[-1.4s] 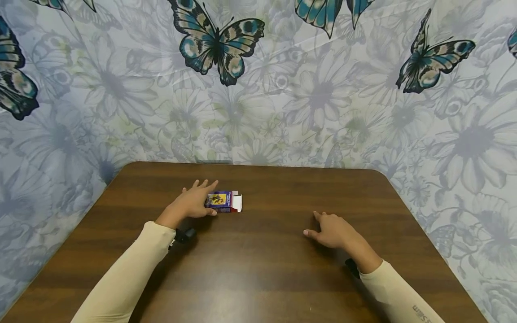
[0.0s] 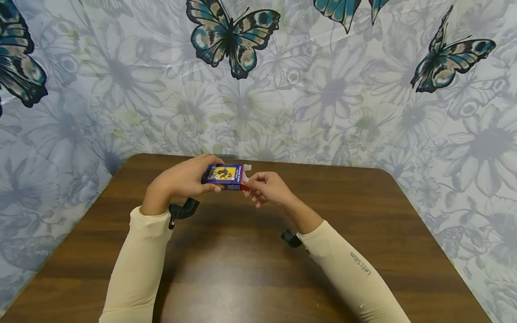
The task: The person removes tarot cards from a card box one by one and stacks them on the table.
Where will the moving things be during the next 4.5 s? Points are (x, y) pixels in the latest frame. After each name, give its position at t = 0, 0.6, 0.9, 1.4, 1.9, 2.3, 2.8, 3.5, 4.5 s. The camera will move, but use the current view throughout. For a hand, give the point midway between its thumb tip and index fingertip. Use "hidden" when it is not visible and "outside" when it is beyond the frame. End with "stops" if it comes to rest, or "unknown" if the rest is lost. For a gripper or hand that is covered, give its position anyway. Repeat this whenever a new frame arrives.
tarot card with red and blue figure on yellow: hidden (247, 178) (249, 180) (252, 178) (258, 175) (293, 190) (300, 209) (296, 213) (296, 213)
white card with lines of text: hidden hidden hidden hidden hidden (241, 177) (236, 173) (232, 173) (237, 172)
right hand: (245, 184) (245, 190) (253, 188) (261, 188) (275, 180) (301, 176) (306, 197) (297, 186) (255, 183)

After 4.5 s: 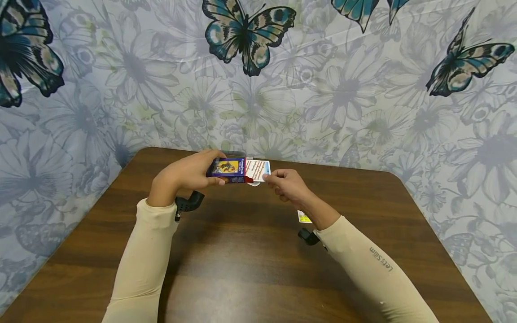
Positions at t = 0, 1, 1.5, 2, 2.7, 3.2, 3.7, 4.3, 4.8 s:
white card with lines of text: (257, 170) (307, 187) (308, 207) (307, 208) (305, 215) stops
tarot card with yellow-robed figure: hidden hidden hidden hidden hidden hidden (251, 174) (263, 173) (307, 194)
right hand: (265, 181) (311, 173) (313, 194) (312, 197) (255, 177) (246, 184) (256, 183) (280, 177) (310, 179)

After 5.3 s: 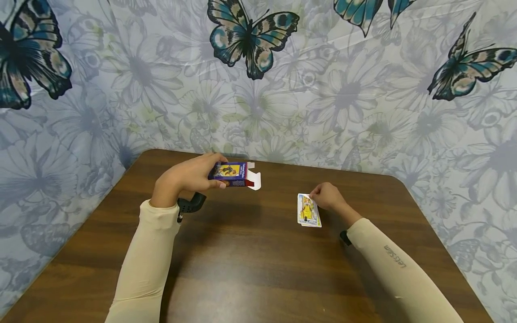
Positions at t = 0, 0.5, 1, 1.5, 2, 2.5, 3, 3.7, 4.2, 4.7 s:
tarot card with yellow-robed figure: (308, 209) (307, 210) (298, 212) stops
tarot card with yellow wheel: hidden hidden hidden hidden (243, 175) (238, 176) (236, 175) (237, 177) (246, 177) (266, 171)
right hand: (312, 198) (310, 192) (253, 178) (245, 185) (251, 183) (246, 184) (247, 183) (261, 182) (272, 182) (292, 172)

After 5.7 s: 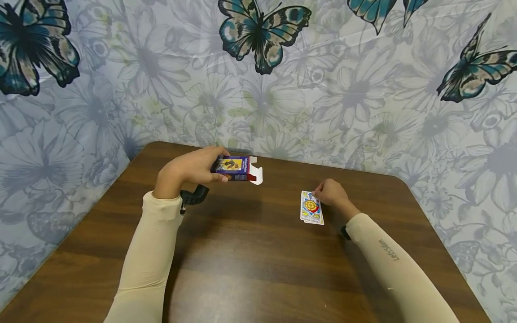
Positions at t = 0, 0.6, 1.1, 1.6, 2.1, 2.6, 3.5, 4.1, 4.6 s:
blue tarot card with dark figure and cups: hidden hidden hidden (256, 172) (262, 176) (277, 170) (310, 207) (303, 212) (303, 212)
right hand: (316, 196) (277, 175) (254, 181) (255, 182) (272, 183) (292, 172) (316, 194) (293, 177) (253, 177)

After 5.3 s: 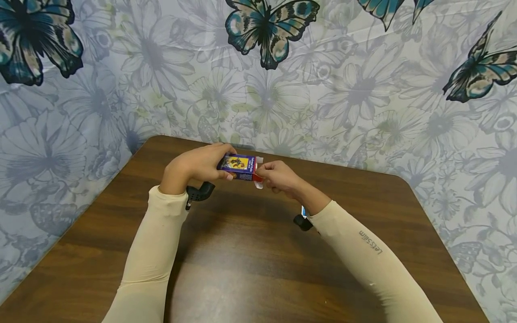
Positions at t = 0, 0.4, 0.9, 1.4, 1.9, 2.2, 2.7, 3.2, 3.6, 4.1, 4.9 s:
white tarot card with red and green patches: hidden (260, 170) (264, 175) (273, 170) (293, 173) (308, 193) (310, 204) stops
right hand: (256, 177) (266, 176) (278, 177) (284, 168) (304, 160) (313, 176) (314, 191) (312, 190) (273, 171) (254, 178) (268, 177)

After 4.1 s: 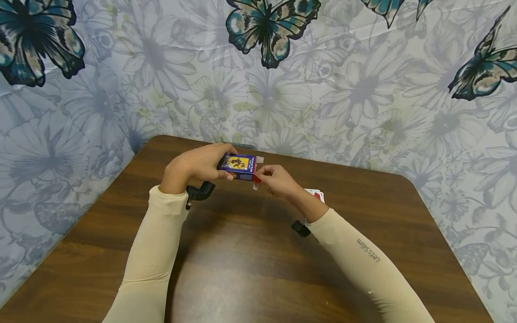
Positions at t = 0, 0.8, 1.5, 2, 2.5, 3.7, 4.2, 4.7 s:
tarot card with purple and blue picture: hidden (262, 169) (273, 166) (300, 169) (318, 203) (307, 212) stops
right hand: (254, 177) (268, 177) (289, 174) (316, 170) (321, 188) (265, 171) (256, 175) (259, 175)

